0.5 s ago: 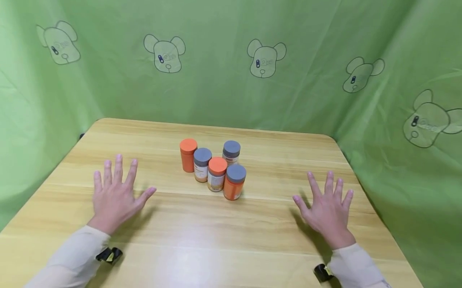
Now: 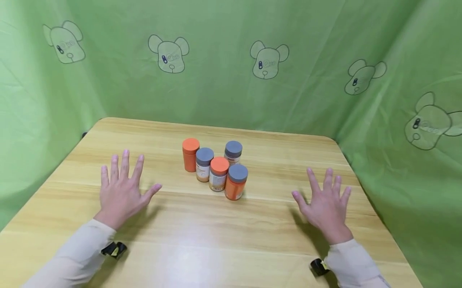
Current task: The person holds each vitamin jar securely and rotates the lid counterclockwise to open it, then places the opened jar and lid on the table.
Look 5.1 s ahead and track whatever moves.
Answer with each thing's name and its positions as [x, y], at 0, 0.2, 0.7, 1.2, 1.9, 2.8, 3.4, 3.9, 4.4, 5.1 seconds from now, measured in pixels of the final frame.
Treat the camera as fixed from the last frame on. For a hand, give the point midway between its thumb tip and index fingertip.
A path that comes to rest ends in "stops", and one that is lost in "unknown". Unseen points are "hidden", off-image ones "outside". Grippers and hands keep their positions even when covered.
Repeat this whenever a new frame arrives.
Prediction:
gray lid with orange inner rim: [238, 173] [238, 173] [238, 173] [238, 173] [237, 173] [242, 178] [247, 179] stops
left hand: [164, 170] [166, 169] [182, 166] [216, 167] [244, 191] [253, 189] [249, 190] stops
right hand: [312, 179] [310, 177] [293, 171] [264, 167] [244, 171] [247, 177] [254, 178] [253, 180] [253, 178] [253, 176]

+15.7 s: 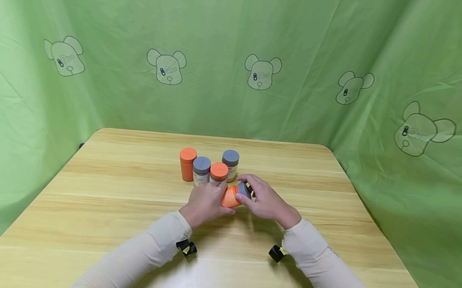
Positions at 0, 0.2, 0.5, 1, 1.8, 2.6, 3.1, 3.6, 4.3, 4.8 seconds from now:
orange vitamin jar: [229, 197] [229, 197] [229, 197] [229, 196] [230, 196] [230, 196] [230, 196] [228, 195] [201, 194] [171, 186]
gray lid with orange inner rim: [244, 190] [244, 190] [245, 190] [244, 190] [245, 190] [246, 190] [247, 190] [249, 188] [259, 194] [271, 194]
left hand: [242, 198] [242, 198] [242, 198] [243, 198] [243, 199] [243, 198] [242, 197] [237, 197] [217, 194] [187, 184]
right hand: [247, 186] [247, 188] [248, 187] [248, 187] [249, 187] [250, 188] [251, 188] [252, 186] [268, 193] [283, 199]

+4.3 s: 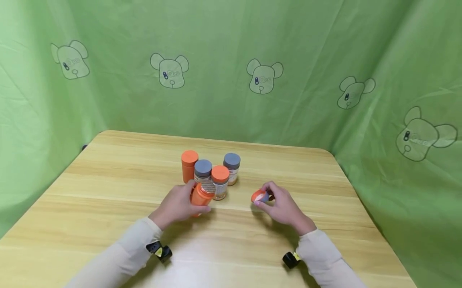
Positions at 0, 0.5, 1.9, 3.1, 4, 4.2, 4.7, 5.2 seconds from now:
orange vitamin jar: [202, 196] [172, 188] [155, 182] stops
gray lid with orange inner rim: [260, 197] [271, 197] [277, 199] stops
left hand: [218, 197] [188, 187] [171, 180] [166, 174] [215, 178] [219, 187] [219, 191] [222, 194]
right hand: [268, 196] [284, 203] [289, 206] [288, 195] [245, 175] [240, 175] [231, 174] [233, 177]

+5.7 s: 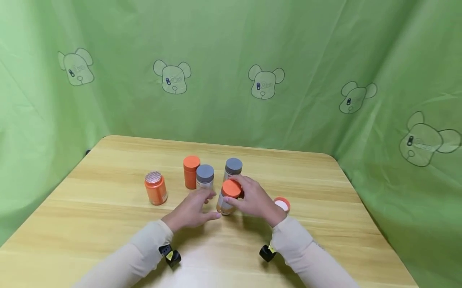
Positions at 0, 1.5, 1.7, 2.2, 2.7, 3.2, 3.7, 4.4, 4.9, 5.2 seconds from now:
white-labeled jar with orange lid: [229, 197] [223, 202] stops
left hand: [230, 203] [238, 207] stops
right hand: [238, 187] [235, 195] [235, 196] [238, 198] [238, 198] [237, 199] [237, 198] stops

